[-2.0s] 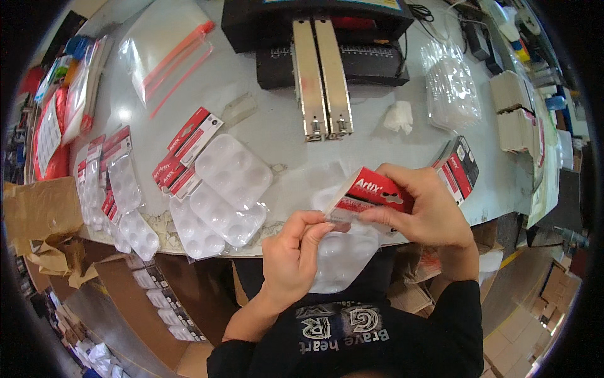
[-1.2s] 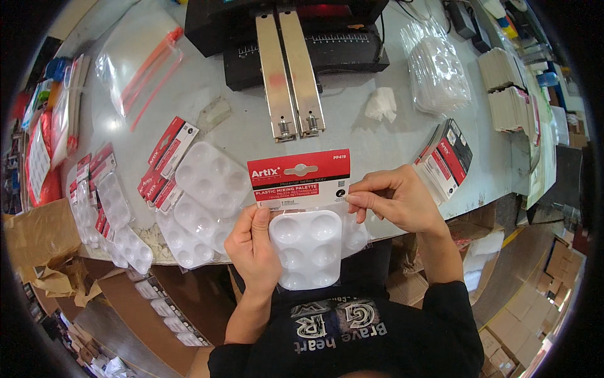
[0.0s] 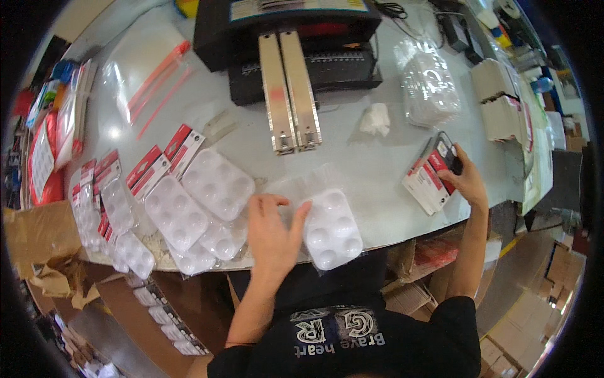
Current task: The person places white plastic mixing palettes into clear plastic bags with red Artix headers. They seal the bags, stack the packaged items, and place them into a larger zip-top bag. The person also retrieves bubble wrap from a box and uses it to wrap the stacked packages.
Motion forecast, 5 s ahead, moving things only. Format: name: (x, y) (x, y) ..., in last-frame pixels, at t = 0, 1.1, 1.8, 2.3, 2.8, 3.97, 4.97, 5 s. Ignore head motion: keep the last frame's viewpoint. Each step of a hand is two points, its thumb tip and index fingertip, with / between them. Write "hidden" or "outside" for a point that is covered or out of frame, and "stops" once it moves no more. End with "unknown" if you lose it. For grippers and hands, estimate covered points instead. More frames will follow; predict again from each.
crumpled white tissue: (375, 120) (386, 117) (382, 128) (395, 127) (389, 132) (354, 141) (361, 105) (361, 105)
bagged white palette: (331, 227) (315, 248) (314, 261) stops
left hand: (296, 211)/(280, 203) (304, 234)/(291, 231) (309, 239)/(297, 236) (308, 240)/(298, 237) (309, 240)/(300, 237) (304, 240)/(295, 236) (299, 238)/(295, 230) (299, 238)/(296, 229)
right hand: (440, 171)/(455, 147) (390, 123)/(382, 108) (382, 128)/(373, 117) (393, 129)/(376, 138) (386, 123)/(374, 122) (408, 128)/(408, 117) (443, 144)/(430, 150) (465, 150)/(448, 160)

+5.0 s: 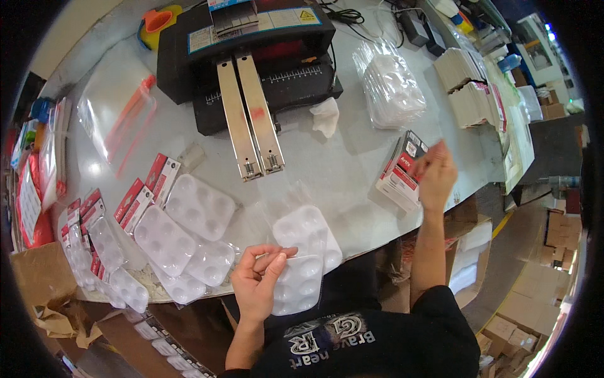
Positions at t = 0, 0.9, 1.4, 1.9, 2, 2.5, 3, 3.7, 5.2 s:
bagged white palette: (297, 280) (311, 281) (302, 278) (299, 279) (290, 276) (293, 280) (275, 226) (193, 217) (193, 217)
red Artix header card: (404, 180) (333, 236) (315, 228) (308, 224) (287, 218) (283, 221) (253, 163) (164, 171) (164, 171)
bagged white palette: (301, 227) (301, 227) (301, 227) (301, 227) (301, 227) (301, 227) (301, 227) (311, 246) (281, 245)
red Artix header card: hidden hidden hidden hidden hidden hidden hidden (403, 180) (260, 189)
left hand: (280, 256)/(277, 248) (301, 256)/(304, 242) (291, 255)/(299, 246) (269, 249)/(273, 243) (250, 246)/(257, 241) (252, 248)/(261, 251) (231, 191)/(243, 201) (275, 227)/(273, 229) (234, 211)/(245, 223)
right hand: (435, 144)/(420, 157) (332, 243)/(333, 206) (310, 235)/(320, 218) (326, 213)/(331, 186) (330, 227)/(329, 218) (325, 230)/(330, 234) (296, 169)/(294, 177) (391, 183)/(404, 154) (303, 194)/(304, 199)

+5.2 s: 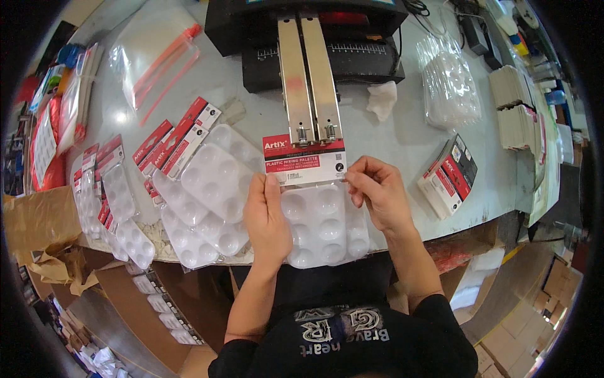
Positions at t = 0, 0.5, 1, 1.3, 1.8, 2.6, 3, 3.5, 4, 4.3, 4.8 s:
bagged white palette: (217, 181) (217, 181) (217, 181) (217, 181) (217, 181) (217, 181) (217, 181) (217, 181) (210, 166) (197, 160) (196, 158)
red Artix header card: (187, 137) (187, 137) (187, 137) (187, 137) (187, 137) (187, 137) (187, 137) (187, 137) (191, 123) (173, 121) (167, 124)
bagged white palette: (313, 225) (307, 210) (160, 220) stops
red Artix header card: (305, 160) (291, 137) (159, 166) stops
bagged white palette: (357, 232) (357, 232) (341, 229) (343, 263) (341, 258) (320, 247) (320, 253) (311, 202) (262, 222) (262, 222) (267, 240)
red Artix header card: hidden hidden (446, 180) (373, 194) (358, 207) (320, 188) (319, 190) (296, 131) (280, 166) (280, 166) (245, 177)
left hand: (269, 179)/(278, 194) (253, 160)/(259, 173) (319, 202)/(306, 199) (334, 228)/(334, 223) (326, 223)/(328, 224) (279, 207)/(290, 203) (278, 215)/(290, 216) (269, 155)/(278, 169) (262, 193)/(237, 157) (250, 185)/(217, 168) (229, 190)/(218, 200)
right hand: (348, 175)/(347, 180) (366, 159)/(362, 153) (445, 189)/(465, 166) (369, 212)/(380, 184) (353, 227)/(367, 200) (361, 213)/(356, 210) (363, 220)/(362, 219) (344, 151)/(338, 156) (438, 181)/(465, 149) stops

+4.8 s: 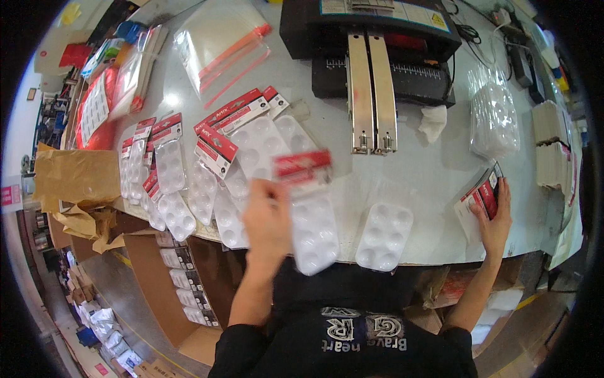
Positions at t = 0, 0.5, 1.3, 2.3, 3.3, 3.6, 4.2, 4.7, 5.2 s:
red Artix header card: (236, 111) (241, 97) hidden hidden hidden hidden hidden hidden hidden
red Artix header card: (215, 150) (209, 136) hidden hidden hidden hidden hidden hidden hidden
bagged white palette: (313, 232) (243, 161) (197, 137) stops
red Artix header card: (303, 171) (283, 117) (227, 105) stops
bagged white palette: (384, 236) (384, 236) (381, 253) (361, 248) (246, 174) (256, 169) stops
red Artix header card: (478, 203) (478, 203) (422, 210) (371, 189) (244, 125) (269, 119) stops
stack of bagged white palettes: (494, 117) (494, 117) (494, 117) (494, 117) (494, 117) (481, 117) (364, 244) (362, 250) (362, 250)
left hand: (285, 181)/(272, 189) (317, 191)/(318, 163) (376, 224)/(376, 214) (335, 203)/(345, 207) (227, 141)/(215, 136) (355, 199)/(353, 178) (371, 245)/(331, 200) (344, 210)/(327, 194) (351, 213)/(349, 204)
right hand: (474, 203)/(502, 177) (472, 214)/(506, 173) (410, 232)/(428, 195) (407, 220)/(403, 221) (522, 113)/(527, 119) (479, 124)/(478, 126) (366, 282)/(398, 225) (473, 209)/(497, 182) (484, 192)/(497, 177)

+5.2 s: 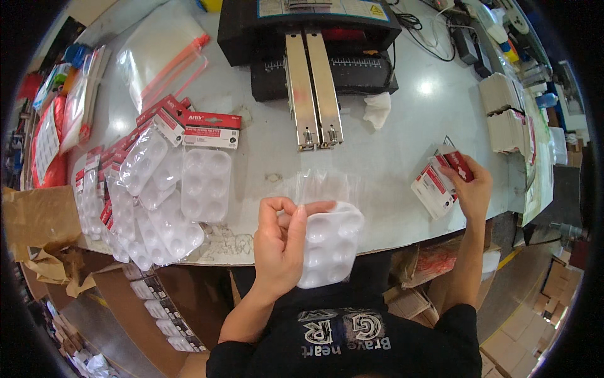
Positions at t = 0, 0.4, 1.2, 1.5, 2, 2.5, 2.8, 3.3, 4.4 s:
bagged white palette: (329, 242) (333, 260) (314, 252) (317, 251) (317, 234) (316, 231) (316, 224) (304, 213) (222, 203)
red Artix header card: (444, 181) (357, 199) (319, 188) (311, 185) (311, 172) (308, 163) (308, 156) (294, 142) (198, 156)
left hand: (307, 211)/(304, 203) (321, 225)/(324, 222) (278, 211)/(285, 209) (277, 206)/(282, 217) (277, 179)/(283, 200) (275, 177)/(280, 196) (275, 166)/(283, 187) (254, 156)/(262, 167) (320, 229)/(323, 227)
right hand: (439, 168)/(450, 151) (343, 211)/(357, 191) (361, 211)/(358, 217) (350, 204)/(352, 212) (351, 182)/(351, 192) (350, 175)/(348, 183) (347, 166)/(345, 174) (362, 154)/(358, 150) (352, 201)/(356, 187)

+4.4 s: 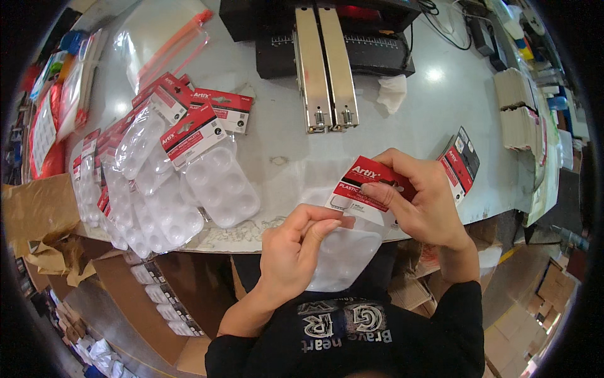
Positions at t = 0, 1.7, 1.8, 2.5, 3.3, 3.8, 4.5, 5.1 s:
bagged white palette: (342, 258) (331, 223) (331, 216) (208, 193) (223, 215) stops
red Artix header card: (372, 191) (325, 151) (324, 144) (185, 142) (198, 165) stops
bagged white palette: hidden hidden hidden (332, 226) (343, 251) (325, 245) (319, 196) (171, 199)
red Artix header card: hidden hidden hidden (450, 174) (364, 193) (328, 174) (306, 119) (158, 140)
bagged white palette: hidden hidden hidden hidden hidden hidden (326, 252) (324, 206)
left hand: (328, 219)/(331, 216) (282, 175)/(290, 185) (281, 164)/(290, 176) (262, 179)/(244, 173) (330, 213)/(330, 214) (290, 194)/(300, 195) (278, 141)/(287, 156) (294, 180)/(278, 177)
right hand: (366, 191)/(370, 175) (362, 172)/(358, 177) (360, 162)/(356, 167) (442, 174)/(471, 141) (352, 208)/(371, 187) (374, 198)/(371, 199) (355, 137)/(350, 141) (445, 173)/(468, 142)

